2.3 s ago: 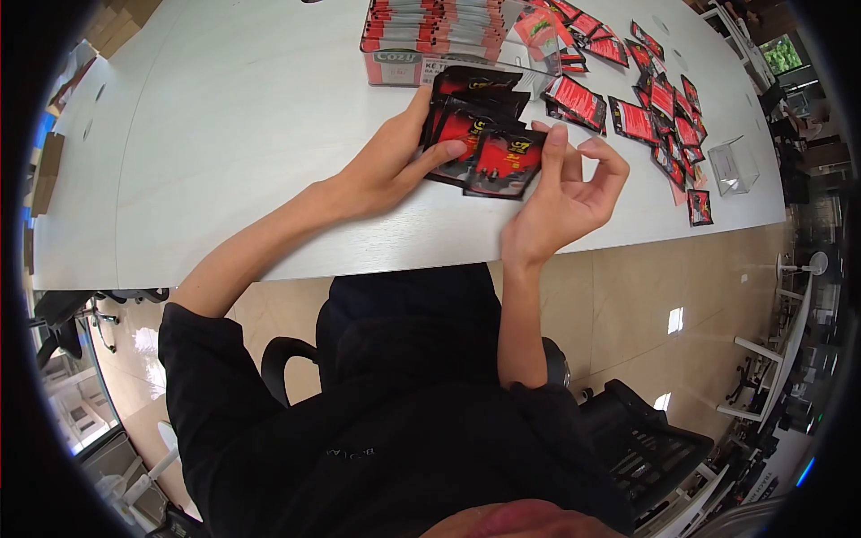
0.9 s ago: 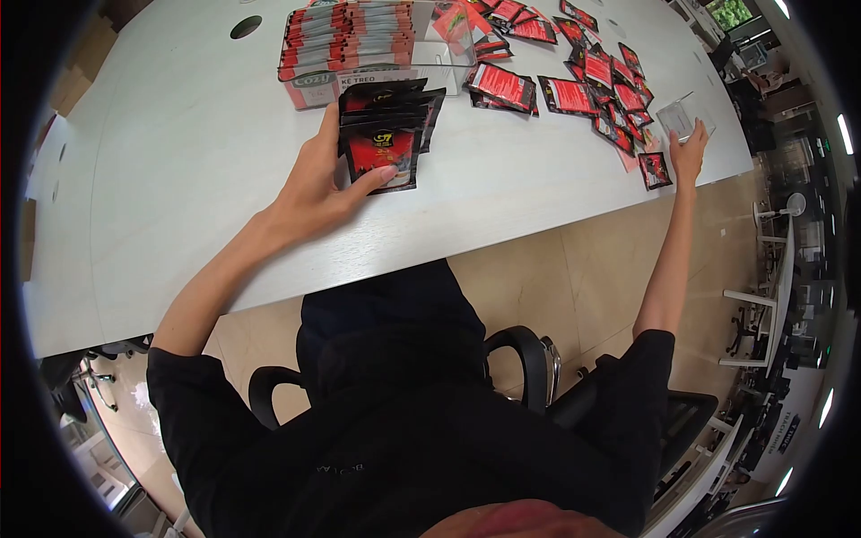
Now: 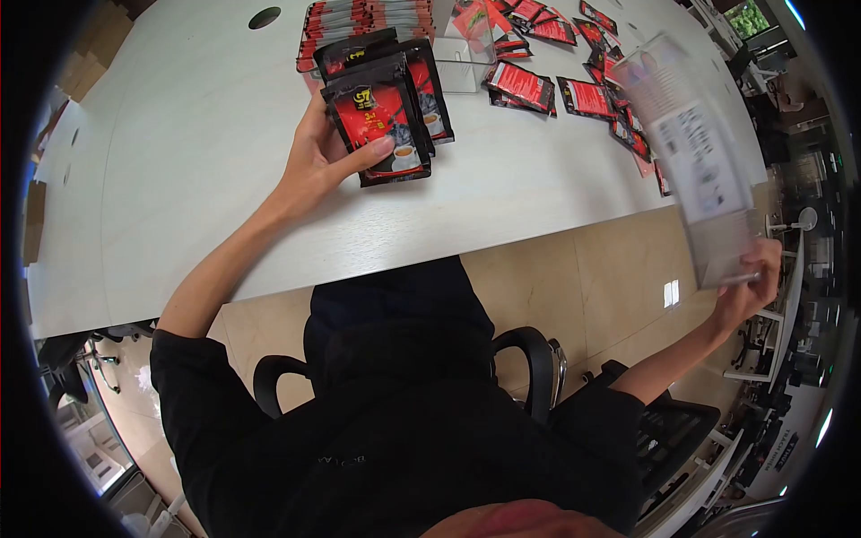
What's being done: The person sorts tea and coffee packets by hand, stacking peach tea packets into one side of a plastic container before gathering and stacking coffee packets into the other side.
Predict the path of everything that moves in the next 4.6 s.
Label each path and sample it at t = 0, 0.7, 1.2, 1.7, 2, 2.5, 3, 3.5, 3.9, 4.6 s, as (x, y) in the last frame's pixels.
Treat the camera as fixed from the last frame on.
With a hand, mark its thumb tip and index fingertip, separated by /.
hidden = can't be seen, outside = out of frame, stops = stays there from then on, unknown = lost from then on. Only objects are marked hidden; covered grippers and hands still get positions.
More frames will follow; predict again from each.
clear plastic bin: (690, 161) (526, 196) (424, 145) (406, 127) stops
thick stack of black-and-red coffee packets: (383, 110) (342, 92) (366, 107) (374, 114) (373, 119) (337, 97) (350, 101) (347, 101) stops
small bunch of black-and-red coffee packets: (521, 89) (521, 89) (521, 89) (521, 89) (521, 89) (521, 89) (523, 89) (525, 90) (571, 118) (641, 166)
left hand: (389, 144)/(368, 76) (362, 144)/(313, 63) (375, 158)/(330, 75) (380, 149)/(348, 84) (388, 159)/(343, 87) (344, 123)/(288, 66) (326, 122)/(284, 81) (328, 117)/(285, 87) (329, 106)/(279, 88) (335, 111)/(279, 96)
right hand: (749, 246)/(750, 244) (627, 275)/(625, 238) (458, 166)/(477, 109) (392, 136)/(418, 91) (386, 140)/(401, 80) (363, 101)/(360, 52) (404, 123)/(424, 28) (514, 112)/(538, 69) (569, 126)/(595, 100) (641, 162)/(637, 137)

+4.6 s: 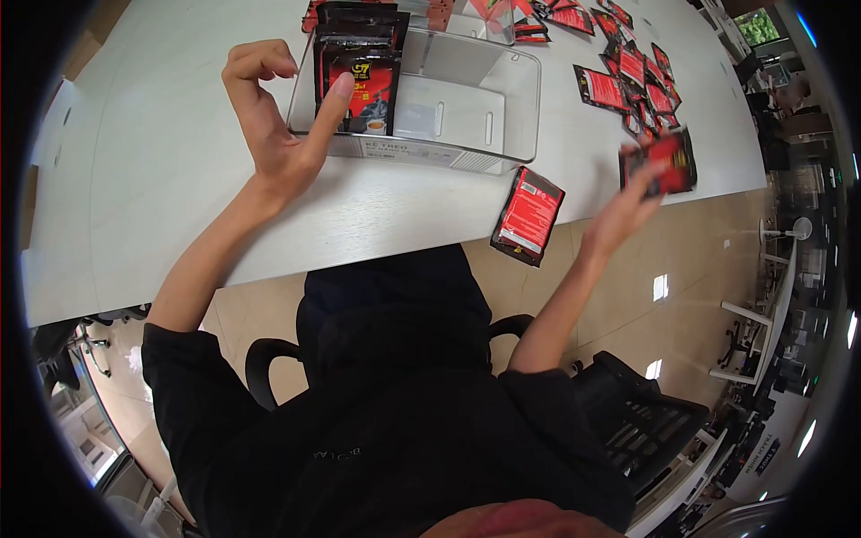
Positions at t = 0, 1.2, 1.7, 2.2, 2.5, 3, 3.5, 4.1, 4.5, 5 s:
thick stack of black-and-red coffee packets: (358, 74) (360, 77) (359, 74) (349, 31) (353, 36) (362, 29) stops
small bunch of black-and-red coffee packets: (658, 164) (517, 216) (583, 168) (375, 91) (378, 96) (350, 96) stops
small bunch of black-and-red coffee packets: (642, 121) (642, 121) (642, 121) (642, 121) (642, 121) (642, 121) (634, 130) (615, 152) (592, 185) (597, 212)
black-and-red coffee packet: (600, 87) (600, 87) (600, 87) (600, 87) (600, 87) (593, 94) (568, 133) stops
left hand: (348, 83)/(288, 63) (342, 75)/(277, 59) (332, 71)/(277, 53) (324, 83)/(274, 48) (330, 75)/(287, 48) (332, 67)/(289, 48) (308, 59)/(284, 46) (299, 57)/(285, 45) (310, 56)/(290, 44) unknown
right hand: (660, 161)/(654, 135) (513, 257)/(506, 218) (606, 173)/(617, 149) (359, 79)/(350, 34) (383, 87)/(380, 35) (574, 100)/(601, 81) (619, 116)/(644, 100) (611, 167)/(632, 139) (545, 236)/(578, 198) (602, 228)/(598, 214)

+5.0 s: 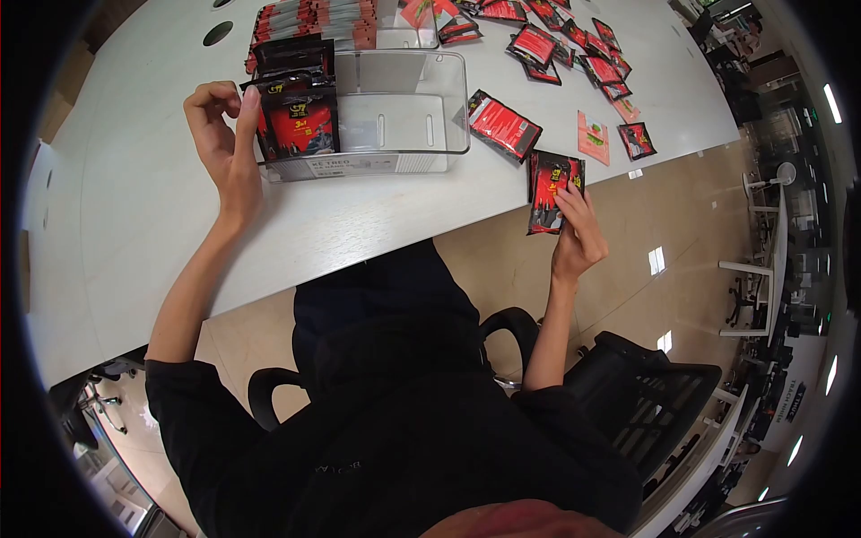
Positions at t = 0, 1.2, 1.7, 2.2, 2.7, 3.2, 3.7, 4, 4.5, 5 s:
small bunch of black-and-red coffee packets: (554, 191) (560, 163) (558, 168) (570, 168) (313, 106) (277, 110) (308, 123) (299, 135) (280, 135) (288, 143)
right hand: (565, 207)/(557, 193) (557, 195)/(560, 167) (583, 201)/(578, 166) (595, 189)/(599, 171) (370, 115)/(345, 73) (305, 81)/(291, 32) (348, 128)/(338, 88) (324, 123)/(330, 79) (294, 147)/(306, 102) (480, 83)/(505, 67)

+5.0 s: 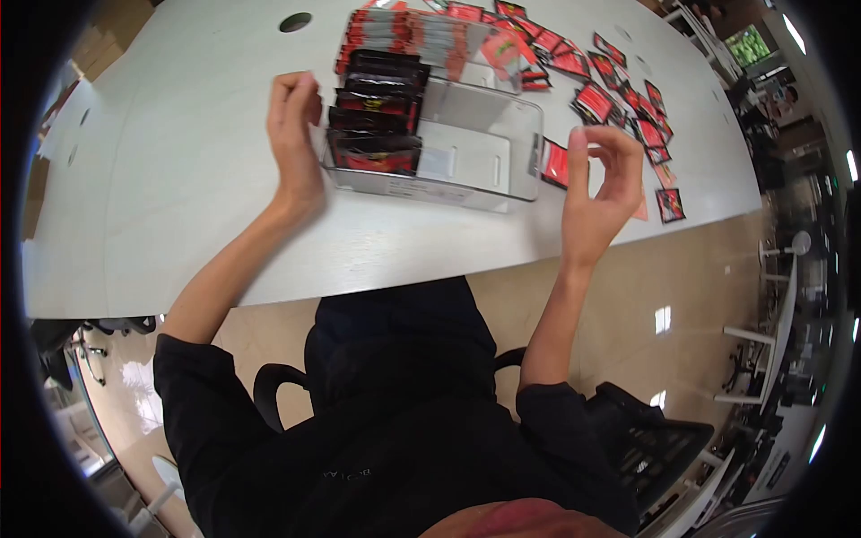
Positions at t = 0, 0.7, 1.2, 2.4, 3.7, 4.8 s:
black-and-red coffee packet: (557, 164) (568, 219) (517, 131) (377, 135) (364, 123) (364, 123)
few black-and-red coffee packets: (593, 104) (593, 104) hidden (595, 103) (477, 166) (593, 197)
left hand: (307, 76)/(314, 86) (284, 72)/(293, 82) (311, 104)/(302, 89) (345, 134)/(340, 101) (428, 250)/(380, 212) (409, 224)/(420, 202)
right hand: (559, 138)/(583, 128) (566, 231)/(569, 227) (522, 159)/(559, 118) (586, 93)/(598, 81) (493, 183)/(514, 152) (604, 187)/(619, 168)

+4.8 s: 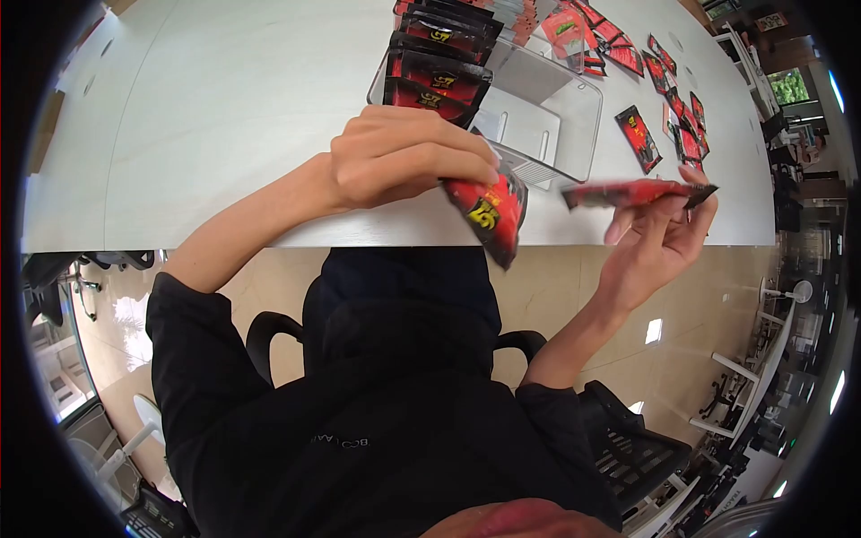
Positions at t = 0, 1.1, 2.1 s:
few black-and-red coffee packets: (635, 194) (506, 95) (466, 81)
left hand: (461, 182)/(483, 159) (465, 144)/(451, 50) (419, 67)/(408, 39)
right hand: (660, 186)/(677, 170) (522, 89)/(548, 92) (491, 81)/(511, 81)

